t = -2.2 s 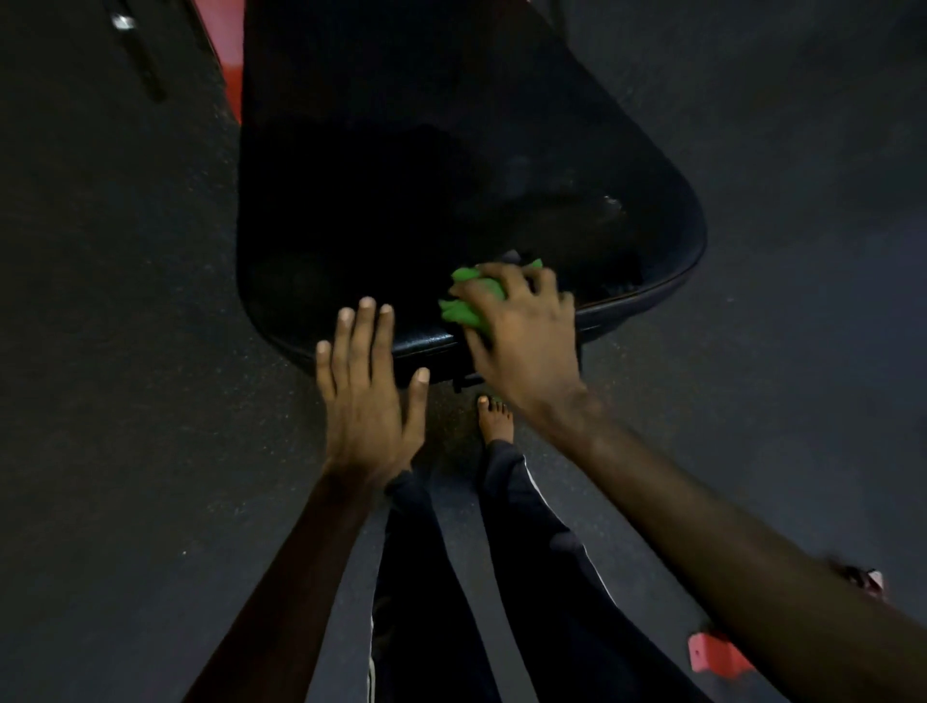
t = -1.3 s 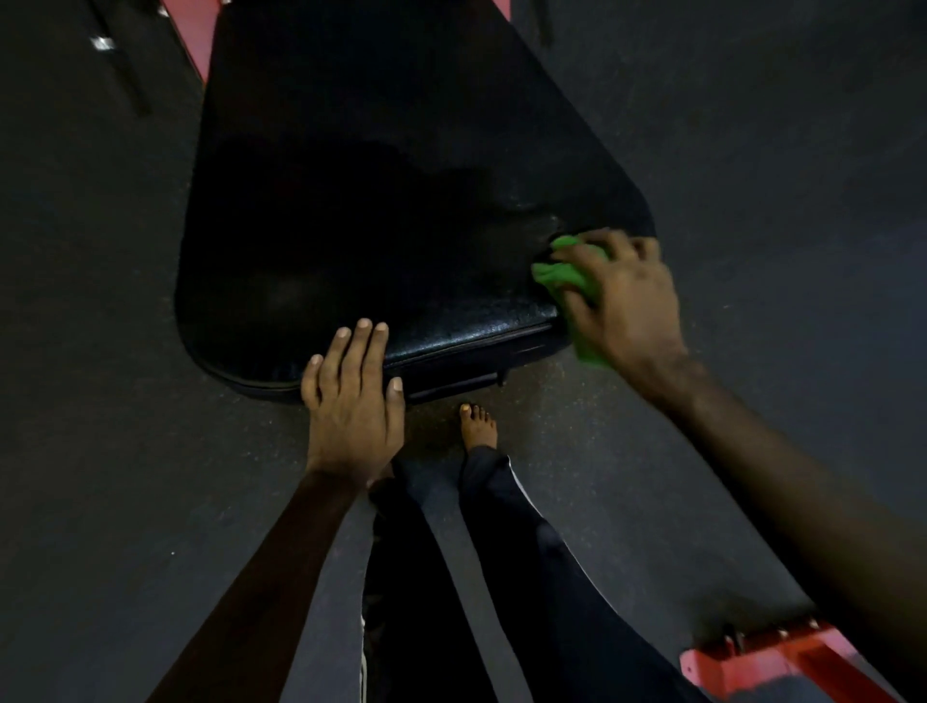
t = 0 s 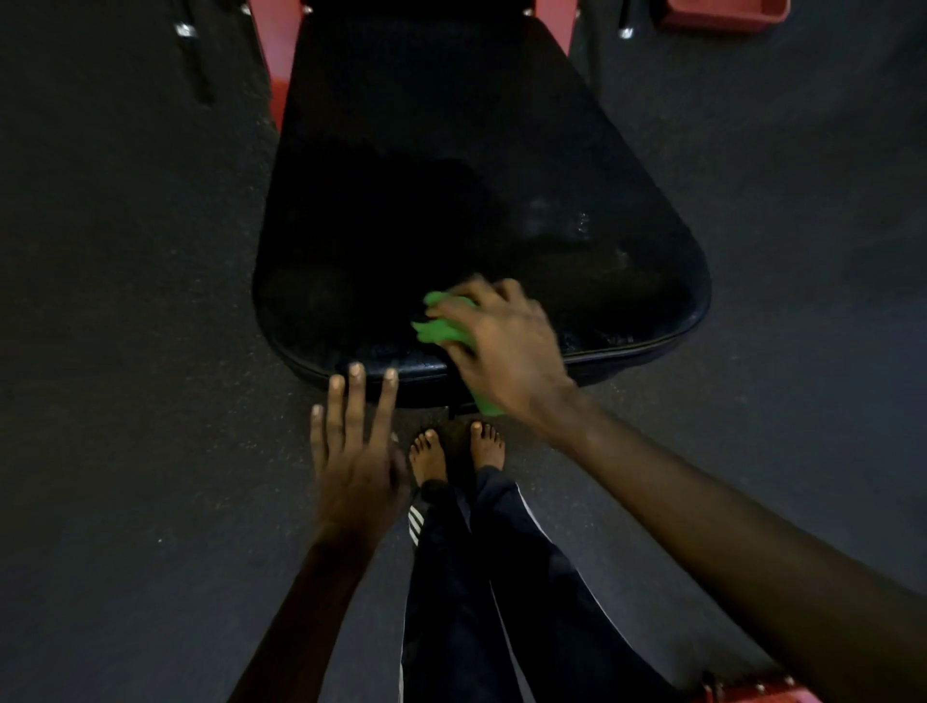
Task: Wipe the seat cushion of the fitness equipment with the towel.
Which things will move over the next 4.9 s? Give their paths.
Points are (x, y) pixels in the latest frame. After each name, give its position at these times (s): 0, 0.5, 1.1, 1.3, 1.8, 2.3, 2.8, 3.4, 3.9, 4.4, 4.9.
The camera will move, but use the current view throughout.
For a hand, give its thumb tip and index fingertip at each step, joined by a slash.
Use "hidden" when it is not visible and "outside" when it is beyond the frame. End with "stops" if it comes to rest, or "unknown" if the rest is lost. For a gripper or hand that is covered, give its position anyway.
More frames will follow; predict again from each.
green towel: (450, 326) (371, 322) (537, 298) (533, 313) (532, 298) (600, 307) (635, 274) (607, 288) (607, 262) (604, 219) (589, 207)
left hand: (390, 437)/(380, 373) (385, 440)/(355, 375) (458, 442)/(453, 380) (453, 448)/(454, 380) (469, 432)/(449, 379) (513, 392)/(474, 338) (580, 357)/(531, 303) (601, 342)/(537, 296) (598, 317)/(537, 280) (591, 298)/(524, 284) (571, 295)/(519, 274)
right hand: (451, 344)/(435, 299) (377, 336)/(355, 296) (521, 320)/(519, 276) (545, 324)/(536, 283) (528, 313)/(520, 272) (594, 332)/(588, 291) (635, 280)/(629, 246) (602, 299)/(583, 267) (602, 271)/(584, 244) (599, 219)/(587, 198) (583, 203)/(572, 185)

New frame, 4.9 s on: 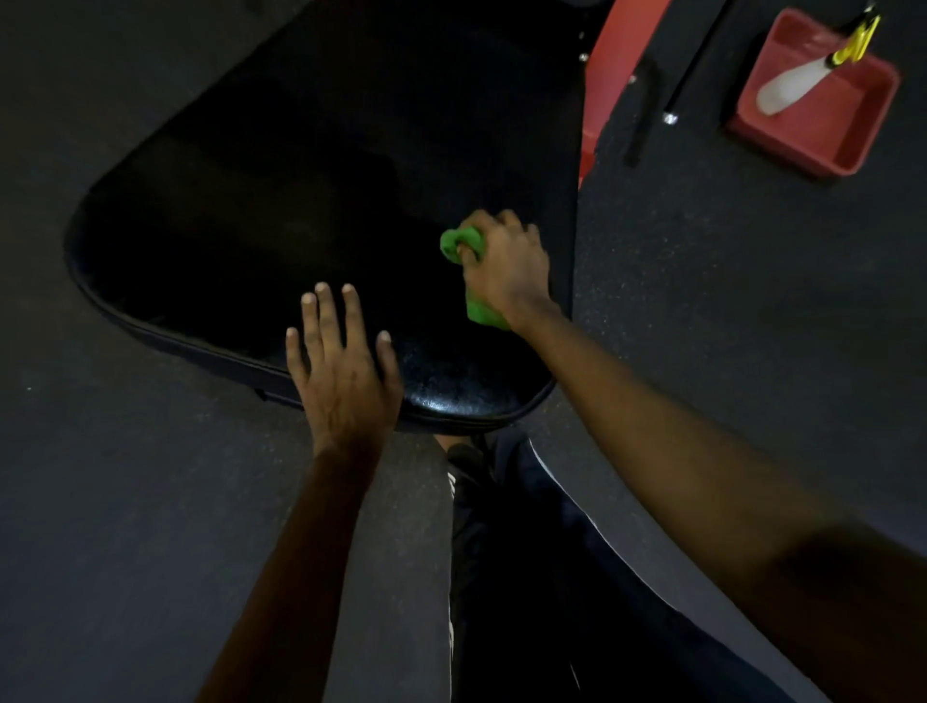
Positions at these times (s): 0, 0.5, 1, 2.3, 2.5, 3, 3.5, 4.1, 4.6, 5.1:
green towel: (471, 258) (484, 276) (486, 308) (481, 263) (490, 262) (496, 293) (510, 307) (493, 280) (488, 251) (458, 215)
left hand: (379, 332)/(339, 289) (381, 333)/(335, 291) (377, 332)/(334, 292) (424, 312)/(392, 273) stops
right hand: (463, 251)/(464, 229) (474, 269)/(472, 243) (480, 296)/(475, 267) (462, 290)/(468, 234) (472, 292)/(471, 239) (488, 309)/(474, 268) (502, 331)/(488, 291) (480, 306)/(471, 266) (472, 276)/(470, 236) (445, 233)/(441, 202)

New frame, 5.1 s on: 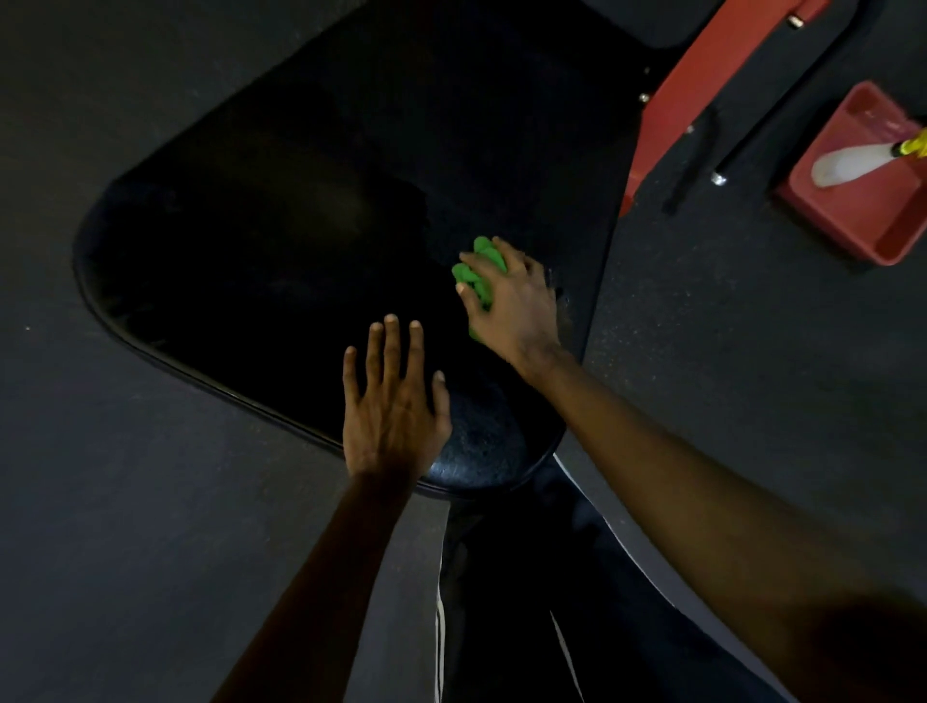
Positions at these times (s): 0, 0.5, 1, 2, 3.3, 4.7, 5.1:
green towel: (481, 271) (453, 233) (454, 298) (533, 360) (518, 304) (558, 299) (534, 224)
left hand: (433, 374)/(402, 324) (432, 372)/(400, 322) (433, 370)/(397, 320) (472, 343)/(434, 295) (477, 342)/(433, 293) (517, 312)/(471, 266) (510, 293)/(464, 249)
right hand: (464, 289)/(467, 253) (443, 236)/(442, 200) (448, 308)/(434, 273) (520, 371)/(512, 333) (517, 328)/(506, 291) (548, 292)/(542, 256) (527, 243)/(522, 209)

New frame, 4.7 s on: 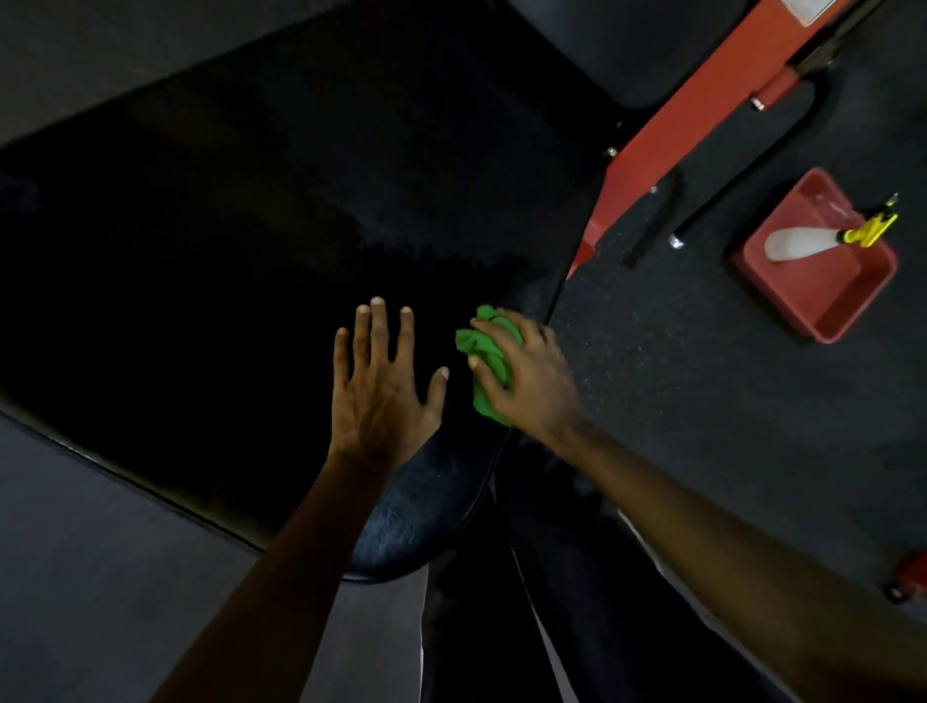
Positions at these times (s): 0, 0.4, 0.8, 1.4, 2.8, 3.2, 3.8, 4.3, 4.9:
green towel: (491, 355) (476, 271) (461, 235) (446, 207) (402, 221) (393, 194) (426, 245) (399, 241) (344, 180)
left hand: (441, 368)/(397, 311) (436, 346)/(392, 291) (438, 318)/(392, 268) (439, 323)/(395, 273) (420, 311)/(373, 263) (421, 309)/(372, 259) (419, 304)/(366, 262) (412, 302)/(363, 265) (410, 299)/(361, 261)
right hand: (481, 347)/(480, 307) (466, 290)/(465, 253) (454, 244)/(455, 213) (440, 212)/(440, 183) (401, 243)/(387, 213) (377, 194)/(368, 164) (408, 251)/(389, 225) (394, 256)/(370, 232) (330, 187)/(316, 157)

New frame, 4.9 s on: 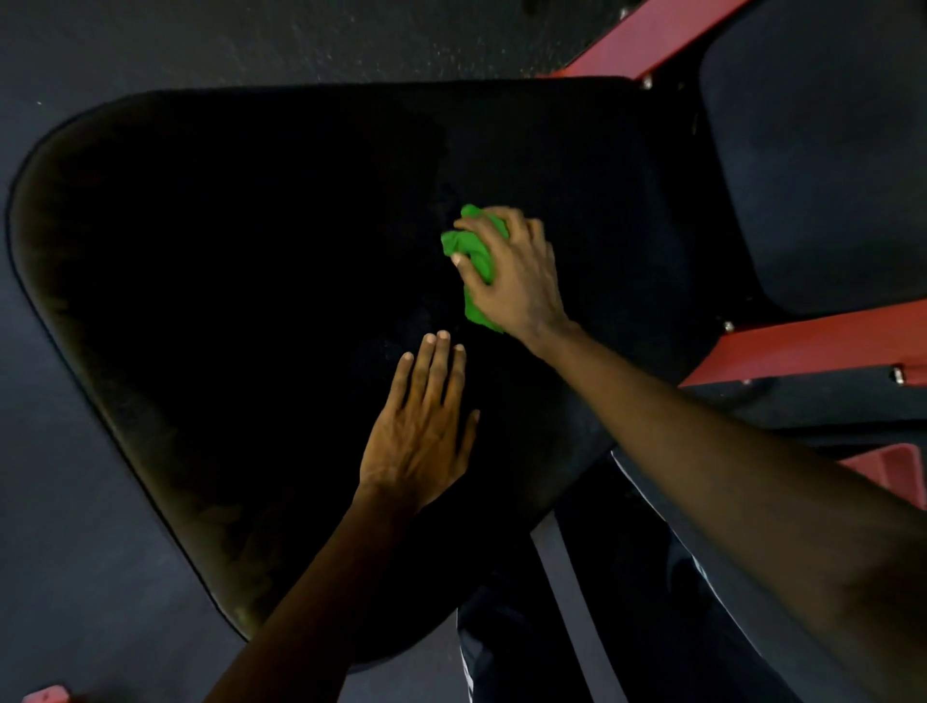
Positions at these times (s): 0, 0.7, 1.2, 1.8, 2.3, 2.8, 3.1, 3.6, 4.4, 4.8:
green towel: (477, 258) (454, 338) (445, 370) (506, 444) (475, 404) (412, 428) (514, 355) (444, 283) (541, 430) (593, 371)
left hand: (473, 406)/(449, 345) (411, 519)/(386, 454) (412, 517)/(387, 449) (414, 518)/(387, 450) (497, 556)/(489, 494) (499, 557)/(492, 495) (500, 556)/(492, 494) (497, 558)/(490, 494) (503, 456)/(486, 399) (510, 447)/(492, 392)
right hand: (461, 259)/(464, 223) (437, 358)/(438, 322) (429, 373)/(427, 335) (492, 453)/(480, 415) (452, 406)/(443, 371) (404, 441)/(374, 412) (496, 348)/(501, 315) (429, 277)/(427, 245) (530, 437)/(523, 396) (584, 368)/(592, 338)

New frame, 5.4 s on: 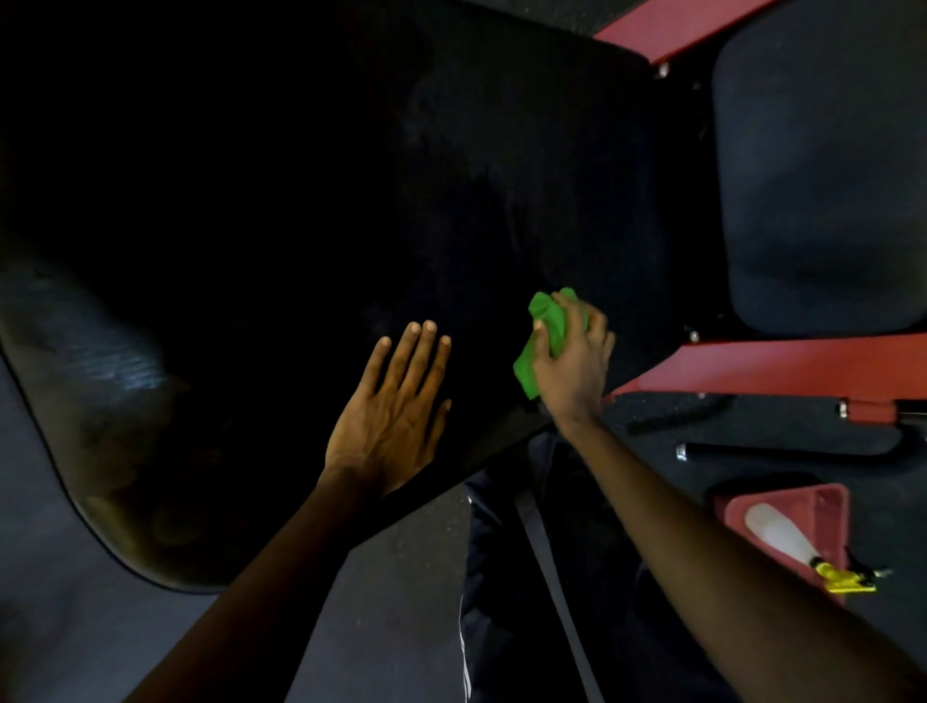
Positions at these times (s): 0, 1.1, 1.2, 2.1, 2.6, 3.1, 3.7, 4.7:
green towel: (546, 333) (500, 319) (517, 366) (517, 365) (515, 382) (513, 341) (504, 353) (574, 302)
left hand: (445, 397)/(435, 334) (451, 396)/(434, 335) (450, 396)/(434, 334) (450, 397)/(435, 335) (446, 401)/(435, 336) (489, 216)/(511, 172) (513, 197)/(531, 153) (512, 201)/(528, 157)
right hand: (540, 328)/(555, 300) (491, 322)/(495, 284) (503, 360)/(509, 325) (510, 350)/(516, 318) (507, 373)/(524, 344) (503, 338)/(521, 311) (498, 349)/(520, 322) (555, 309)/(581, 281)

